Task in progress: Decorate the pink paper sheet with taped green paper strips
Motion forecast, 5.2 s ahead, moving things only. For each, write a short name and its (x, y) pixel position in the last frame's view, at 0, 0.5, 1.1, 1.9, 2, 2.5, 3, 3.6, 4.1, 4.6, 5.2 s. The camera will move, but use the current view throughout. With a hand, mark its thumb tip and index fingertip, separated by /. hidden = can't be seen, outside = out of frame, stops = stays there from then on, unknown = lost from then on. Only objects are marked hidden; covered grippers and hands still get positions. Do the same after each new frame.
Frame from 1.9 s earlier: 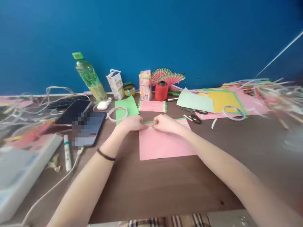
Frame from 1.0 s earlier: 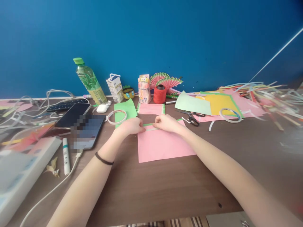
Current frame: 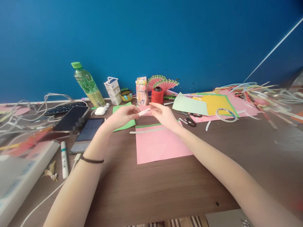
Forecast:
white double-sided tape roll: (141, 113) (139, 118) (139, 117) (124, 118) stops
long pale green paper strip: (146, 131) (146, 131) (146, 131) (146, 131) (146, 131) (146, 131) (153, 129) stops
short white tape piece: hidden hidden (145, 114) (154, 129) (153, 129) (154, 129) stops
left hand: (141, 116)/(140, 116) (140, 117)/(144, 125) (139, 116)/(137, 122) (131, 119)/(130, 123) (130, 118)/(129, 121) (148, 124)/(148, 127) (150, 128)/(151, 130) stops
right hand: (151, 111)/(147, 105) (150, 112)/(152, 112) (149, 114)/(153, 115) (158, 127)/(161, 128) (157, 128)/(160, 129) (159, 128)/(162, 129) (159, 128)/(162, 129) (160, 129)/(162, 129) (159, 129)/(160, 129) (159, 130)/(162, 130) (157, 130)/(167, 129)

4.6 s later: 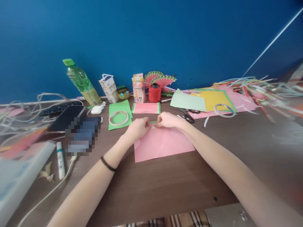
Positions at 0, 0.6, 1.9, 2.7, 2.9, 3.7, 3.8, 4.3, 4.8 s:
white double-sided tape roll: (119, 118) (119, 118) (122, 112) (145, 107) (146, 108) (148, 112) (148, 111) (148, 116) (149, 119)
long pale green paper strip: (151, 127) (151, 128) (146, 129) stops
left hand: (149, 127)/(149, 127) (148, 127)/(149, 128) (124, 117)/(126, 116) (148, 113)/(148, 105) (149, 113)/(148, 106) (153, 115)/(147, 110) (153, 113)/(146, 110) (153, 110)/(147, 109) (147, 112)/(147, 114)
right hand: (156, 127)/(160, 127) (154, 128)/(164, 127) (161, 117)/(169, 122) (151, 110)/(143, 102) (152, 109)/(144, 103) (153, 106)/(153, 108) (153, 105)/(153, 107) (152, 108)/(149, 110) (153, 111)/(151, 115)

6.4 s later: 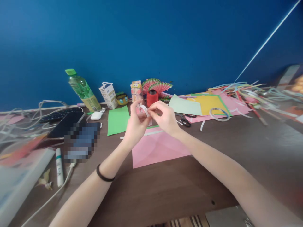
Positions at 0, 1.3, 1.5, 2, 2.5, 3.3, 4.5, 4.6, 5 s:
white double-sided tape roll: (144, 114) (140, 111) (141, 113) (144, 115) (146, 117) (145, 119) (118, 122) stops
short white tape piece: hidden hidden hidden hidden hidden (152, 105) (151, 124) (153, 127) (163, 128)
left hand: (152, 117)/(142, 102) (143, 113)/(137, 103) (143, 113)/(140, 104) (147, 116)/(142, 101) (147, 116)/(139, 98) (145, 118)/(146, 103) (151, 125)/(149, 128) (152, 126)/(150, 131) (162, 126)/(160, 131)
right hand: (149, 112)/(150, 114) (147, 117)/(146, 119) (148, 115)/(147, 118) (147, 115)/(148, 114) (147, 115)/(152, 110) (153, 106)/(159, 102) (162, 110)/(163, 114) (163, 117)/(167, 121) (164, 125)/(169, 127)

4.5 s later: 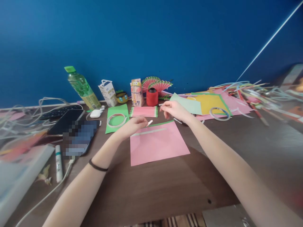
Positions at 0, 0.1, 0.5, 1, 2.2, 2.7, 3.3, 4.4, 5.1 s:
long pale green paper strip: (144, 132) (144, 132) (144, 132) (144, 132) (134, 134) (135, 133) (134, 134) (158, 123) (158, 119)
short white tape piece: (150, 123) (152, 126) (162, 127) (164, 128) (165, 127) (165, 126) (162, 123) (161, 119) (160, 117)
left hand: (149, 123)/(147, 127) (150, 125)/(148, 130) (160, 125)/(159, 130) (162, 126)/(160, 130) (163, 127)/(160, 129) (163, 126)/(160, 129) (159, 121)/(159, 126) (160, 120)/(154, 122) (157, 113)/(161, 120)
right hand: (161, 109)/(161, 113) (162, 116)/(165, 120) (162, 124)/(167, 127) (163, 124)/(168, 126) (163, 124)/(169, 126) (162, 123)/(168, 126) (162, 123)/(166, 125) (163, 120)/(163, 122) (163, 116)/(164, 120)

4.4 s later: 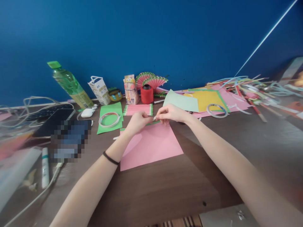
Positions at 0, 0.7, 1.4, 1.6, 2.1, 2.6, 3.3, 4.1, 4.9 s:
long pale green paper strip: (147, 124) (146, 120) (143, 124) (143, 124) (146, 122) (145, 118) (147, 114) (150, 113) (150, 114)
short white tape piece: (155, 118) (154, 115) (154, 113) (154, 113) (155, 112) (153, 111) (150, 108) hidden hidden
left hand: (154, 119)/(148, 121) (151, 112)/(155, 118) (153, 115)/(155, 119) (153, 116)/(155, 120) (155, 114)/(156, 119) (150, 114)/(155, 118) (150, 113)/(154, 113) (152, 116)/(158, 115) (150, 116)/(157, 119)
right hand: (156, 118)/(158, 121) (157, 115)/(158, 118) (157, 111)/(158, 115) (156, 111)/(158, 115) (156, 111)/(159, 114) (157, 110)/(159, 114) (154, 109)/(151, 112) (155, 112)/(151, 116) (155, 114)/(152, 118)

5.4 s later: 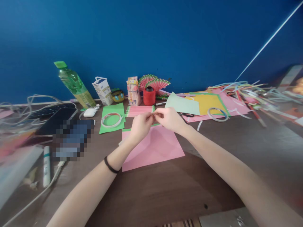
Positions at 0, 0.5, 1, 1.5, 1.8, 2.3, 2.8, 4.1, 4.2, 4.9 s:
long pale green paper strip: (121, 143) (121, 143) (124, 137) (123, 138) (150, 119) (139, 123) (140, 125) (148, 116) (149, 118) (147, 116)
short white tape piece: hidden hidden hidden hidden (157, 112) (175, 113) hidden hidden hidden hidden
left hand: (152, 118)/(157, 121) (151, 117)/(156, 120) (151, 118)/(156, 120) (152, 117)/(157, 119) (153, 118)/(156, 121) (145, 117)/(152, 118) (149, 121)/(157, 114) (147, 119)/(147, 126) (149, 120)/(149, 126) (145, 118)/(146, 123)
right hand: (157, 116)/(152, 118) (157, 114)/(154, 118) (158, 116)/(154, 119) (158, 115)/(156, 118) (164, 110)/(162, 113) (175, 110)/(177, 115) (162, 111)/(156, 112) (162, 105)/(159, 107) (157, 113)/(154, 113) (154, 115)/(151, 116)

